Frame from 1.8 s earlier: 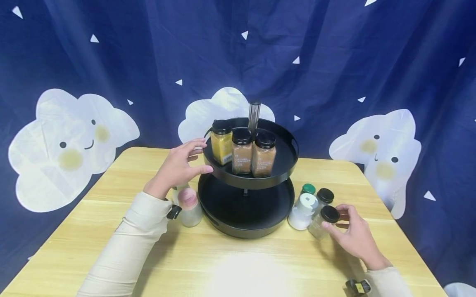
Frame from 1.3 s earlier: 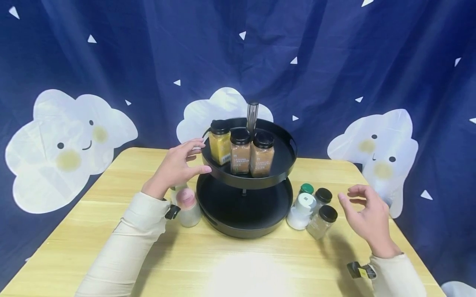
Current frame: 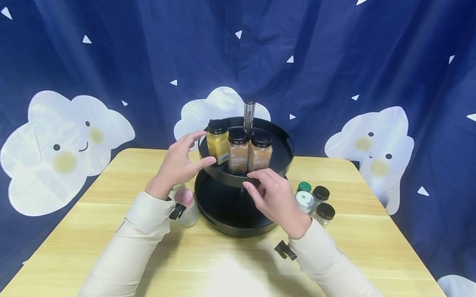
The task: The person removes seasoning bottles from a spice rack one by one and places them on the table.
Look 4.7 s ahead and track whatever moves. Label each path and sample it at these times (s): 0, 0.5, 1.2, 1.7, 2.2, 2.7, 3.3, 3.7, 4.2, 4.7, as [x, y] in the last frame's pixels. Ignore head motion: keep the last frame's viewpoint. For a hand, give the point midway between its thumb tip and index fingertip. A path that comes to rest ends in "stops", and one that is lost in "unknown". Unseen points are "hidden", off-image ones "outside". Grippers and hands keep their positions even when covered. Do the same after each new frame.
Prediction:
yellow spice jar with black lid: [218, 143] [223, 148] [233, 151] [233, 151] [234, 151] [232, 151] [230, 149] [229, 149] stops
left hand: [207, 146] [215, 142] [229, 146] [233, 150] [233, 151] [230, 149] [228, 146] [227, 145] stops
right hand: [245, 181] [262, 177] [276, 173] stops

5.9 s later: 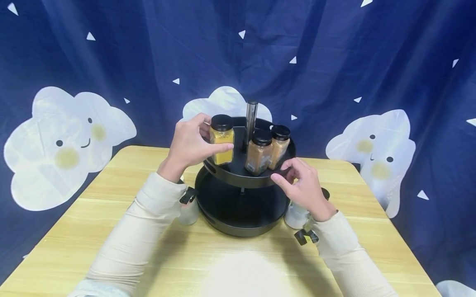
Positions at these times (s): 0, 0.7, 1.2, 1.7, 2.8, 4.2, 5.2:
yellow spice jar with black lid: [222, 140] [219, 138] [213, 135] [206, 136] [191, 142] [176, 153] [165, 163]
left hand: [221, 137] [218, 134] [211, 131] [202, 133] [187, 138] [172, 149] [161, 159]

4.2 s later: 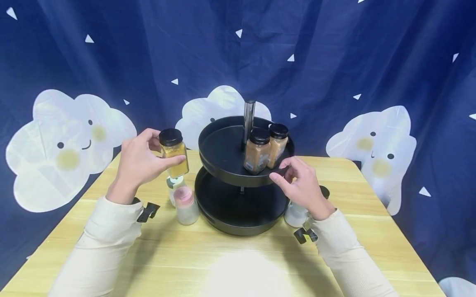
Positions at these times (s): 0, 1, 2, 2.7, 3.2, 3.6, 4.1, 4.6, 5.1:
yellow spice jar with black lid: [174, 153] [164, 163] [159, 172] [155, 181] [155, 188] [158, 192] [160, 201] [162, 203] [164, 204]
left hand: [170, 149] [159, 160] [156, 169] [153, 179] [153, 186] [156, 189] [158, 199] [159, 203] [161, 205]

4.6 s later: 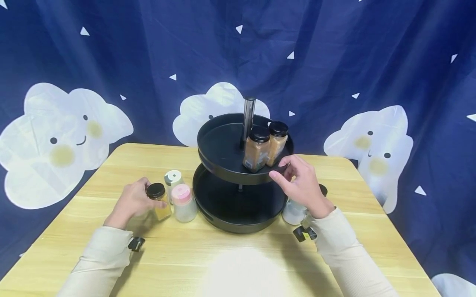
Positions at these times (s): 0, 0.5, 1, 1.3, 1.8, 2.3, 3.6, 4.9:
left hand: [157, 201] [158, 203] [159, 203] [159, 201] [149, 177] [239, 172] [214, 166] [212, 164]
right hand: [275, 171] [275, 171] [275, 170] [275, 170] [282, 160] [279, 136] [272, 144] [274, 143]

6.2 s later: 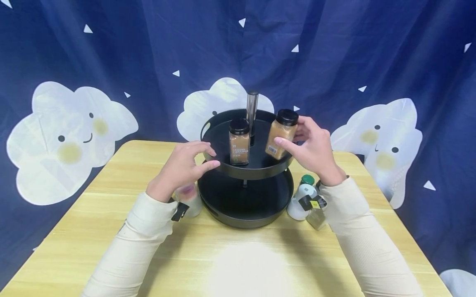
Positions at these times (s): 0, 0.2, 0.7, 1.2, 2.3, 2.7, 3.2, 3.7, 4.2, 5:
tan spice jar with black lid: [281, 135] [283, 133] [286, 132] [295, 131] [310, 137] [314, 144] [317, 152] [317, 156] [319, 163] [317, 175]
right hand: [282, 131] [284, 129] [288, 128] [296, 127] [312, 132] [316, 137] [320, 144] [321, 145] [323, 151] [322, 163]

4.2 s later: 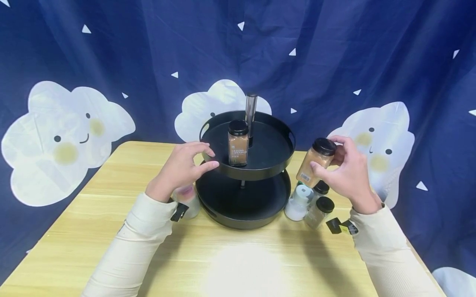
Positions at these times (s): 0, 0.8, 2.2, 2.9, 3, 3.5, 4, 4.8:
tan spice jar with black lid: [316, 163] [314, 176] [311, 195] [310, 201] [309, 203] [307, 208] [305, 212] [300, 219]
right hand: [320, 152] [319, 164] [316, 186] [313, 194] [312, 196] [310, 202] [308, 208] [301, 215]

